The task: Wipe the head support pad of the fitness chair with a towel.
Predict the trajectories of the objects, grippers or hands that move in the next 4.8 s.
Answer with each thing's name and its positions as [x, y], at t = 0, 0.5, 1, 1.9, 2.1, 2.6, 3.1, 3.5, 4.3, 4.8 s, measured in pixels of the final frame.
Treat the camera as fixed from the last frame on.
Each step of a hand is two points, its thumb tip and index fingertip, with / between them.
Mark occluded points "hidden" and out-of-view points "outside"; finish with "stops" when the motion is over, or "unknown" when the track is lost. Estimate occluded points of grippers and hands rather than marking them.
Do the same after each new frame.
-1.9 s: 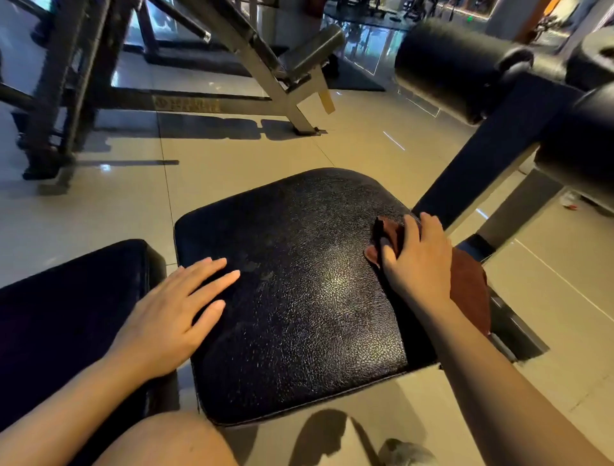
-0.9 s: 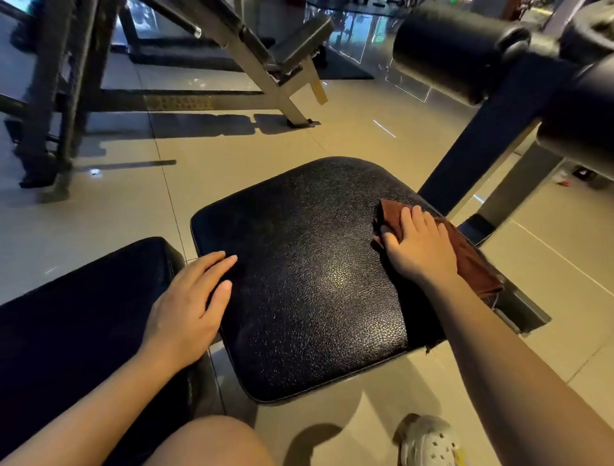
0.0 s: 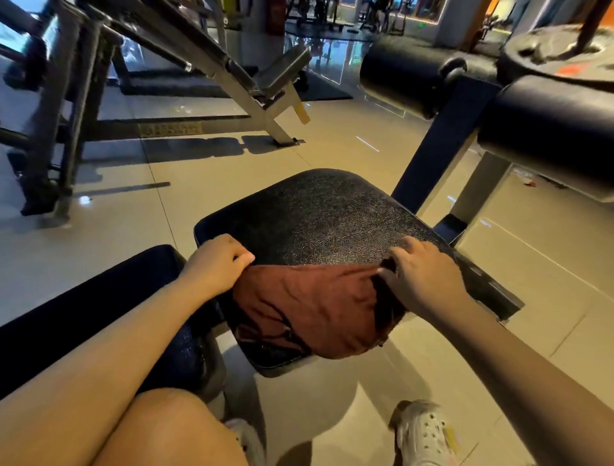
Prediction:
brown towel: [317, 307] [328, 300] [358, 334] [334, 307] [301, 311] [374, 248] [397, 295] [397, 285] [299, 218] [342, 274]
left hand: [253, 252]/[252, 262] [256, 267]/[261, 265] [250, 320]/[265, 307] [271, 347]/[253, 358] [257, 292]/[246, 294] [252, 283]/[243, 251] [267, 276]/[265, 252] [259, 259]/[247, 237] [219, 252]/[219, 221] [223, 245]/[230, 240]
right hand: [376, 264]/[389, 257] [428, 247]/[415, 246] [484, 270]/[487, 271] [297, 286]/[315, 253] [236, 307]/[237, 266] [351, 215]/[359, 197] [391, 269]/[408, 248] [365, 247]/[379, 221] [245, 205]/[256, 186] [309, 245]/[318, 220]

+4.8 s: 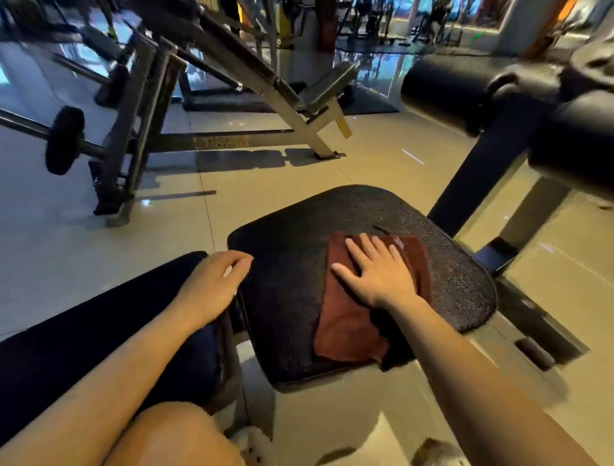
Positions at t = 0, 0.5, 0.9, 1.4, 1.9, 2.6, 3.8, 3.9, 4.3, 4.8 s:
brown towel: [366, 296] [410, 321] [344, 338] [346, 336] [347, 338] [350, 333] [361, 346] [367, 352] [416, 456] [347, 344]
left hand: [248, 258]/[256, 253] [318, 303]/[320, 289] [326, 318]/[324, 308] [327, 369]/[321, 315] [343, 341]/[333, 320] [339, 302]/[328, 261] [323, 366]/[322, 332] [317, 381]/[316, 361] [324, 417]/[330, 411] [235, 316]/[231, 301]
right hand: [334, 263]/[346, 238] [380, 287]/[404, 260] [311, 309]/[317, 269] [387, 366]/[395, 321] [375, 325]/[389, 322] [409, 275]/[412, 278] [425, 361]/[417, 342] [433, 374]/[423, 354] [473, 335]/[464, 326] [299, 350]/[310, 322]

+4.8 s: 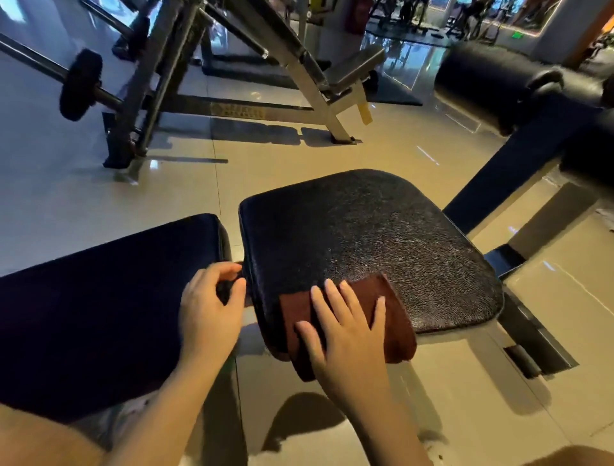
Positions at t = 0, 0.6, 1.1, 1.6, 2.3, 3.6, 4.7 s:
brown towel: [347, 322] [350, 322] [460, 293] [383, 313] [405, 198] [399, 222] [395, 292]
left hand: [241, 280]/[239, 266] [279, 275]/[283, 267] [304, 273]/[303, 266] [304, 277]/[302, 272] [329, 284]/[314, 271] [304, 278]/[287, 268] [290, 279]/[281, 268]
right hand: [300, 322]/[312, 298] [311, 353]/[318, 306] [469, 286]/[466, 266] [347, 331]/[345, 299] [383, 188]/[387, 176] [364, 213]/[367, 197] [357, 296]/[345, 268]

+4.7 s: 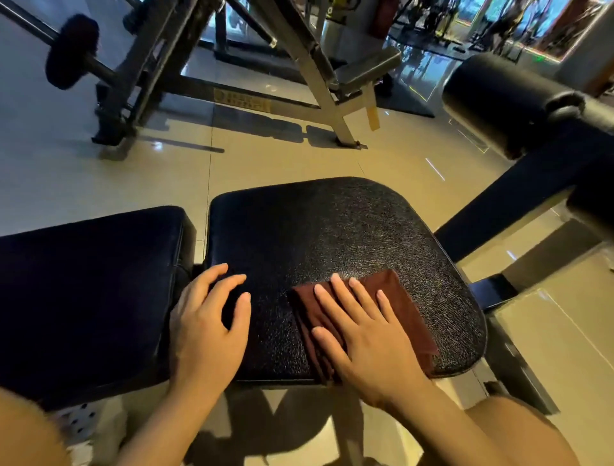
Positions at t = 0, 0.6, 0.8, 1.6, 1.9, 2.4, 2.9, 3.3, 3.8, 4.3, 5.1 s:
brown towel: [363, 322] [309, 196] [306, 235] [328, 225] [335, 197] [246, 240] [267, 346] [364, 373] [264, 388] [426, 384] [461, 372]
left hand: [244, 293]/[240, 277] [205, 286]/[205, 259] [198, 280]/[202, 264] [161, 304]/[177, 297] [165, 274]/[181, 259] [171, 278]/[177, 264] [126, 328]/[136, 309] [105, 381]/[128, 360] [213, 332]/[231, 322] [253, 317]/[273, 310] [346, 345]/[365, 345]
right hand: [317, 323]/[314, 285] [269, 184]/[276, 173] [263, 229]/[269, 206] [285, 206]/[302, 193] [292, 180]/[312, 173] [188, 257]/[193, 223] [233, 383]/[216, 334] [313, 370]/[350, 337] [214, 373]/[256, 357] [405, 366]/[453, 376] [449, 361]/[482, 363]

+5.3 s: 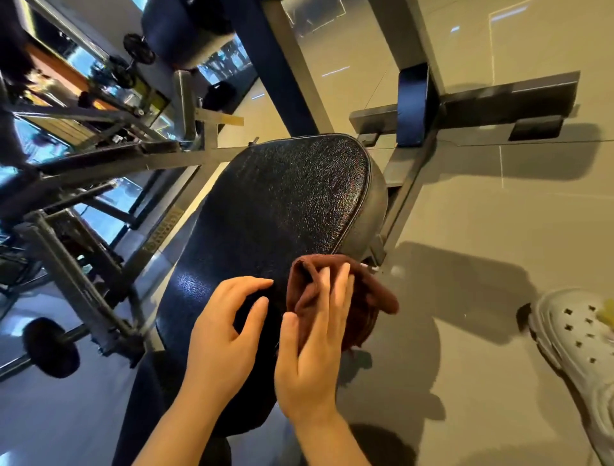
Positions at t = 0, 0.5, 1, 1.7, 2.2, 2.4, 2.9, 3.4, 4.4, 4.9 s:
brown towel: [336, 300] [363, 228] [230, 345] [196, 310] [262, 227] [197, 349] [180, 423] [150, 351] [167, 350] [177, 401]
left hand: [266, 300]/[276, 282] [193, 357]/[204, 348] [127, 448]/[136, 435] [91, 430]/[110, 403] [77, 451]/[99, 437] outside/[70, 454] outside/[101, 454] outside/[127, 455] outside/[125, 453] outside/[128, 455]
right hand: [291, 308]/[323, 265] [318, 234]/[336, 199] [167, 428]/[171, 391] [153, 375]/[151, 344] [228, 259]/[233, 239] [160, 375]/[169, 369] outside/[163, 438] [144, 372]/[143, 359] [141, 378]/[145, 351] [176, 454]/[179, 421]

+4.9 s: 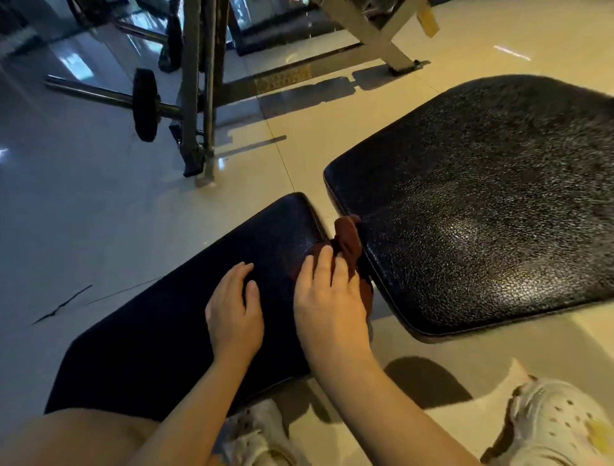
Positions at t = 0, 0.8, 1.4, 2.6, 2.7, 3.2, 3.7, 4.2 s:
brown towel: [338, 259] [296, 210] [242, 312] [263, 320] [240, 342] [336, 282] [473, 264] [569, 123]
left hand: [252, 283]/[252, 262] [163, 350]/[173, 337] [111, 439]/[119, 423] [205, 418]/[202, 390] [200, 418]/[203, 402] [252, 405]/[256, 391] [343, 349]/[338, 320] [374, 301]/[365, 274]
right hand: [320, 300]/[323, 275] [253, 227]/[253, 210] [188, 360]/[185, 319] [211, 390]/[205, 335] [208, 411]/[189, 367] [328, 293]/[322, 282] [393, 310]/[373, 267] [480, 136]/[482, 115]

